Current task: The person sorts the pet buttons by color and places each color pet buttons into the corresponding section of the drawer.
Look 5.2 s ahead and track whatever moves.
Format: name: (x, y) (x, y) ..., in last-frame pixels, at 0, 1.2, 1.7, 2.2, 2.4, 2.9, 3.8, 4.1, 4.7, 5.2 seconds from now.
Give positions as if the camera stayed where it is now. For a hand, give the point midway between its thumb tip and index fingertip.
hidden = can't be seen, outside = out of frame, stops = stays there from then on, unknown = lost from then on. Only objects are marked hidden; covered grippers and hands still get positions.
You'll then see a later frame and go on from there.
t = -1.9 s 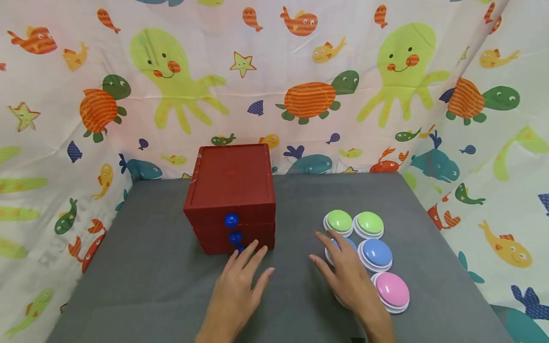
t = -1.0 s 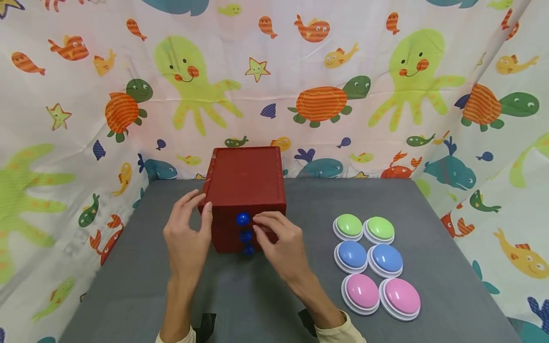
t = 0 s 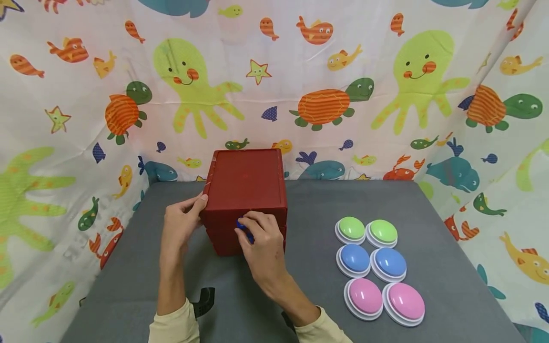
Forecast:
red drawer with blue knob: (244, 217) (241, 236) (241, 239) stops
right hand: (239, 225) (236, 258) (236, 265) (235, 269) (242, 265) (305, 227) (344, 224) (343, 226) stops

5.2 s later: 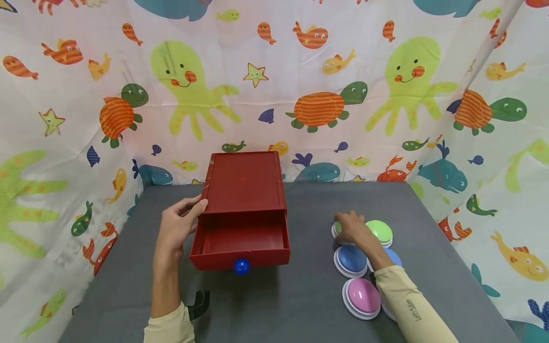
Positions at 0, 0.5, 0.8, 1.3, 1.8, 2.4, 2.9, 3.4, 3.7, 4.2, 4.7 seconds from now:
green pet button: (346, 230) (339, 226) (337, 226) (341, 222) (343, 221) (340, 221) (313, 217) (282, 220) (266, 219) (230, 226) (211, 230)
right hand: (337, 229) (332, 223) (329, 223) (333, 217) (335, 217) (332, 218) (306, 213) (275, 217) (259, 217) (225, 225) (210, 230)

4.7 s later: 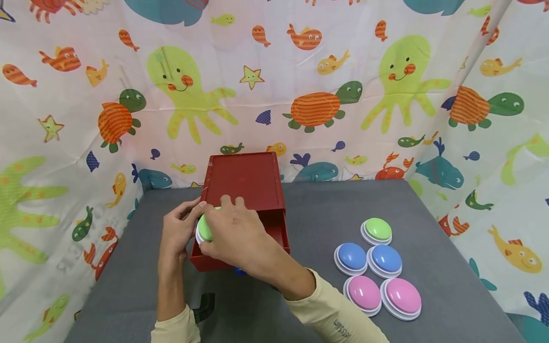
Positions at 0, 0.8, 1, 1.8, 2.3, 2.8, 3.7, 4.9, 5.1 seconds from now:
green pet button: (211, 229) (208, 230) (205, 233) (210, 241) (216, 241) (224, 240) stops
right hand: (210, 230) (206, 229) (205, 229) (208, 240) (211, 241) (215, 227) (311, 197) (369, 227) (369, 227)

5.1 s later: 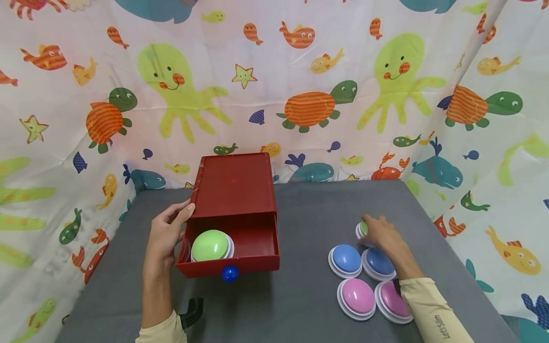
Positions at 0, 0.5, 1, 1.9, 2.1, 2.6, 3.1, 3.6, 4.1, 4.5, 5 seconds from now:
green pet button: (370, 232) (369, 232) (369, 226) (369, 219) (368, 219) (358, 216) (336, 211) (305, 216) (260, 223) (242, 232) (241, 239)
right hand: (363, 229) (362, 229) (363, 224) (364, 220) (364, 220) (352, 217) (328, 208) (298, 213) (257, 220) (240, 230) (242, 236)

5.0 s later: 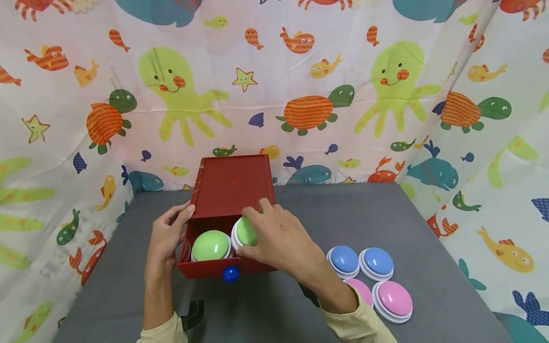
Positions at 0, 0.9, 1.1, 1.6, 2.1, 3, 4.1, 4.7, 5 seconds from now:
red drawer with blue knob: (232, 254) (232, 254) (232, 254) (232, 254) (231, 254) (233, 228) (234, 223) stops
right hand: (245, 235) (246, 243) (243, 241) (239, 251) (228, 276) (231, 240) (241, 234) (240, 249) (236, 247)

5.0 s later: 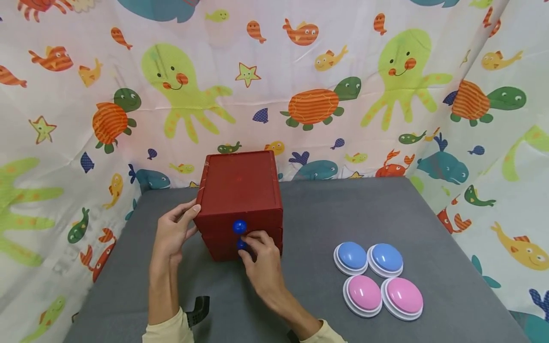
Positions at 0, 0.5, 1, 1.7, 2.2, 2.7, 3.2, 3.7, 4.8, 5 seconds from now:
red drawer with blue knob: (239, 239) (240, 242) (242, 254) (241, 260) stops
right hand: (242, 244) (241, 249) (241, 273) (239, 287) (238, 291) (257, 273) (313, 250) (338, 254) (335, 253) (336, 249)

